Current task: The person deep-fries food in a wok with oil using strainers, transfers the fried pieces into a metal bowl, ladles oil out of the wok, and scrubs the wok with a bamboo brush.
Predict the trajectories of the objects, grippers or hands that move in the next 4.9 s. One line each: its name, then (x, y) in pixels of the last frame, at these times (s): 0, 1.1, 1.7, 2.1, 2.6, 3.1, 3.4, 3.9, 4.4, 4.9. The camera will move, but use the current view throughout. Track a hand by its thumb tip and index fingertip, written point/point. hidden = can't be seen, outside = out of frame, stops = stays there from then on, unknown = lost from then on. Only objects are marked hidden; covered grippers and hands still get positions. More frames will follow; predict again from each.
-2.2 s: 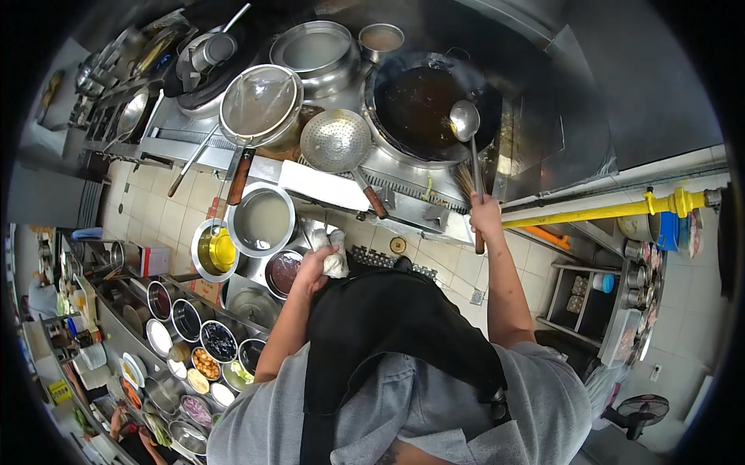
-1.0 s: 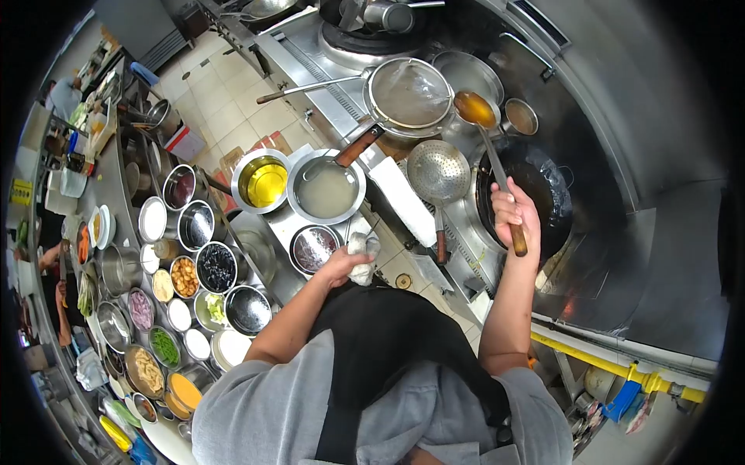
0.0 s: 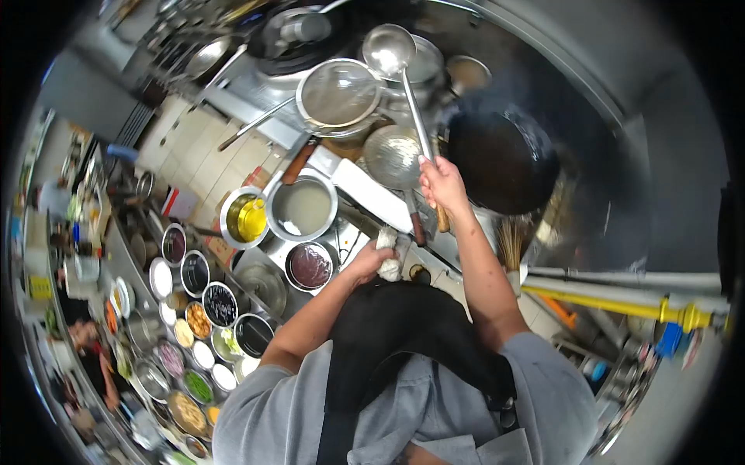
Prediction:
steel ladle with wooden handle: (413, 107) (581, 166) (560, 127) (550, 117) (528, 74) (457, 33) (421, 32) (397, 34) (390, 33) (389, 31)
crumpled white cloth: (388, 253) (461, 200) (465, 212) (461, 224) (446, 213) (406, 205) (395, 204) (395, 205) (395, 198) (398, 188)
large black wok: (499, 152) (500, 156) (497, 161) (492, 165) (476, 144) (425, 120) (410, 122) (408, 122) (407, 121) (411, 115)
left hand: (396, 254)/(398, 248) (468, 191)/(470, 193) (470, 206)/(469, 205) (463, 214)/(463, 214) (447, 198)/(452, 199) (400, 186)/(409, 187) (385, 186)/(396, 188) (380, 183)/(390, 182) (383, 177)/(391, 177) (385, 167)/(392, 168)
right hand: (423, 160)/(425, 172) (574, 198)/(577, 202) (575, 149)/(583, 159) (578, 135)/(587, 142) (571, 87)/(591, 96) (511, 35)/(534, 42) (471, 24)/(494, 26) (444, 18)/(467, 18) (440, 16)/(462, 14) (435, 13)/(457, 9)

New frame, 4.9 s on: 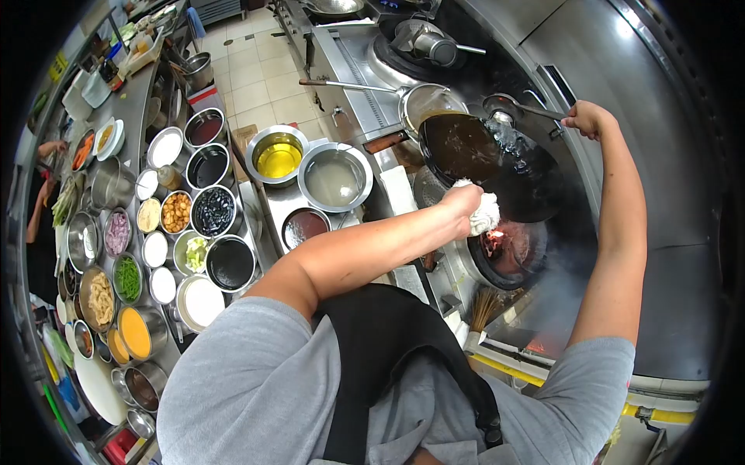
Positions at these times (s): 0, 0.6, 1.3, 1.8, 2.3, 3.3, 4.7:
steel ladle with wooden handle: (530, 109) (529, 100) (524, 88) (521, 76) (512, 52) (588, 176) (501, 146)
crumpled white cloth: (481, 209) (492, 201) (492, 185) (486, 174) (477, 164) (477, 230) (386, 278)
large black wok: (489, 169) (498, 161) (501, 150) (502, 136) (502, 115) (511, 199) (513, 239)
left hand: (480, 190)/(488, 193) (488, 181)/(500, 183) (490, 165)/(501, 168) (488, 155)/(495, 163) (481, 144)/(492, 160) (487, 223)/(484, 224) (390, 272)/(390, 269)
right hand: (565, 123)/(577, 130) (562, 114)/(575, 119) (555, 99)/(571, 104) (549, 87)/(560, 83) (541, 65)/(546, 54) (581, 214)/(585, 219) (501, 148)/(498, 149)

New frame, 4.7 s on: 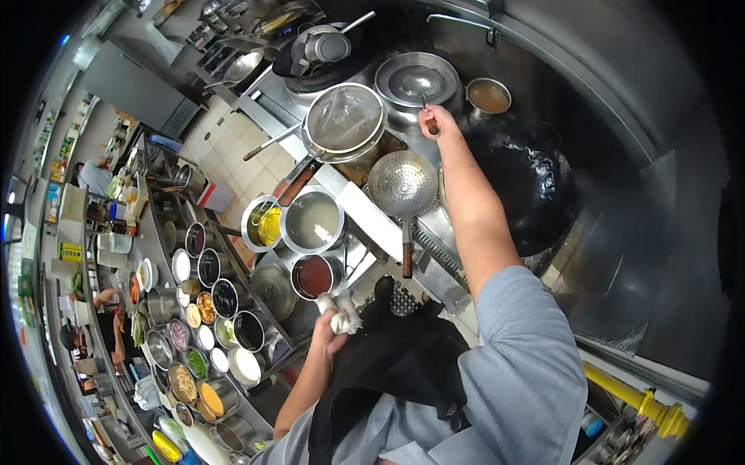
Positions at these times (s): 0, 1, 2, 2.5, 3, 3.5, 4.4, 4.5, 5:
steel ladle with wooden handle: (424, 101) (532, 203) (421, 115) (435, 173) (440, 120) (413, 104) (497, 135) (496, 155) (519, 222)
crumpled white cloth: (341, 312) (384, 254) (343, 233) (367, 205) (370, 248) (364, 247) (338, 259) (342, 265) (378, 284)
perforated steel skimmer: (403, 187) (403, 187) (402, 185) (413, 179) (402, 168) (403, 180) stops
left hand: (341, 306)/(344, 301) (382, 248)/(400, 250) (354, 223)/(364, 229) (380, 197)/(378, 209) (377, 246)/(380, 241) (368, 242)/(384, 241) (338, 253)/(345, 253) (342, 260)/(348, 261) (385, 279)/(388, 279)
right hand: (425, 102)/(423, 107) (504, 231)/(515, 236) (414, 126)/(409, 131) (419, 198)/(420, 205) (427, 164)/(436, 165) (405, 105)/(404, 110) (492, 158)/(485, 170) (493, 192)/(484, 202) (507, 257)/(509, 261)

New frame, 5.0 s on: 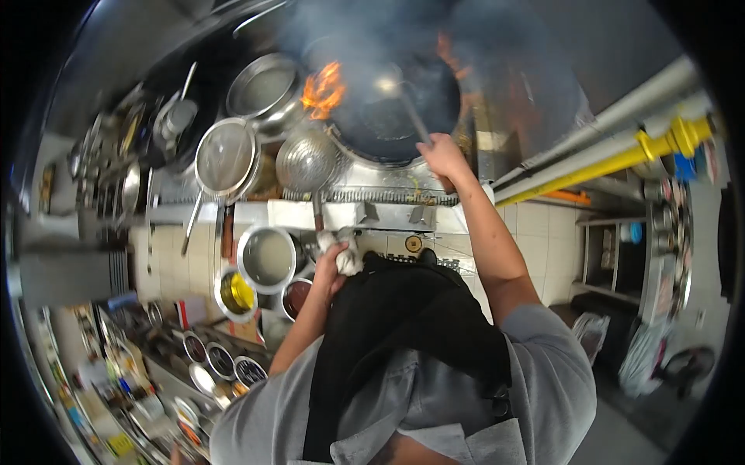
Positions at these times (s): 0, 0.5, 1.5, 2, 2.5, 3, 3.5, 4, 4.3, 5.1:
steel ladle with wooden handle: (413, 116) (329, 102) (271, 67) (284, 87) (320, 164) (312, 171) stops
crumpled white cloth: (342, 255) (319, 263) (294, 264) (294, 268) (303, 260) (351, 220) (393, 172) (383, 220) (378, 202) (394, 168)
bamboo wok brush: (468, 151) (468, 151) (468, 151) (468, 151) (468, 151) (464, 177) (468, 164) (428, 186) (446, 180) (463, 112)
left hand: (344, 246)/(348, 244) (317, 258)/(320, 253) (294, 263)/(297, 255) (293, 267)/(294, 262) (305, 255)/(308, 249) (347, 201)/(357, 202) (388, 157)/(399, 159) (379, 204)/(385, 204) (372, 192)/(381, 192) (390, 159)/(396, 162)
right hand: (421, 146)/(427, 148) (331, 159)/(332, 151) (259, 71)/(248, 78) (276, 111)/(280, 126) (337, 205)/(339, 187) (476, 205)/(482, 200) (468, 192)/(477, 182) (451, 199)/(455, 194) (447, 203)/(450, 200) (484, 151)/(482, 120)

